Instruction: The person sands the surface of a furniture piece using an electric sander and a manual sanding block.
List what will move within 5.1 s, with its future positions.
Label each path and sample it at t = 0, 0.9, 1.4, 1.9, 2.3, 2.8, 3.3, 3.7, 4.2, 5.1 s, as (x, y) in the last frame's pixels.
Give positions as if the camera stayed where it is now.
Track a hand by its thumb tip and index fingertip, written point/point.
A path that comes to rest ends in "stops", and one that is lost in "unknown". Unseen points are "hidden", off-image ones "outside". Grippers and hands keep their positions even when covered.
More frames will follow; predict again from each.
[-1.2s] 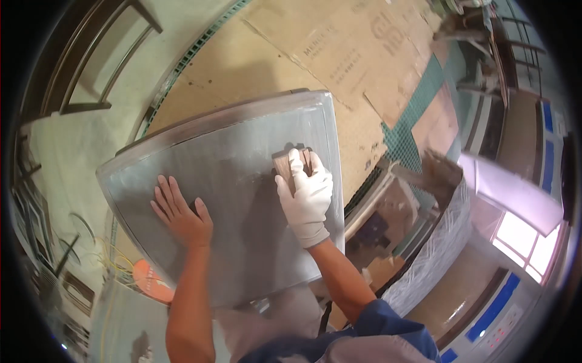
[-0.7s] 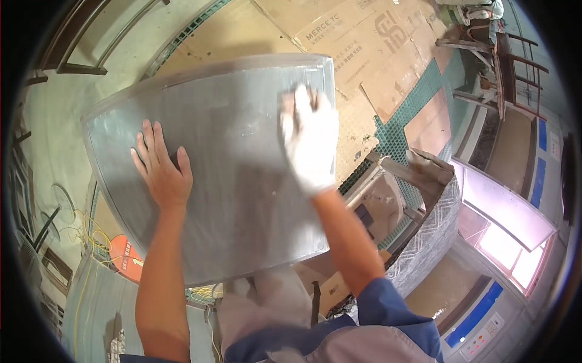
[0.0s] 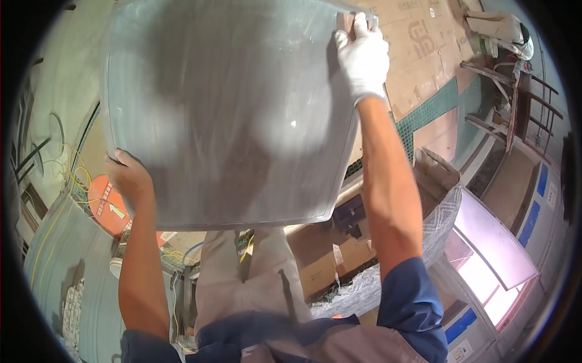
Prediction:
brown sanding block: (355, 27) (266, 13) (243, 53) (223, 202) (234, 88) (265, 63) hidden hidden hidden hidden
left hand: (117, 153)/(112, 156) (122, 157)/(115, 160) (120, 166)/(111, 166) (122, 159)/(113, 160) (118, 156)/(107, 158) (159, 159)/(130, 140) (310, 61)/(308, 50) (334, 24)/(335, 20) (319, 147)/(328, 131) (312, 27)/(315, 22)
right hand: (343, 40)/(359, 26) (275, 29)/outside (245, 73)/(229, 43) (229, 211)/(213, 196) (243, 105)/(235, 76) (271, 83)/(263, 51) (295, 76)/(290, 56) (328, 52)/(325, 34) (307, 162)/(302, 140) (293, 67)/(280, 42)

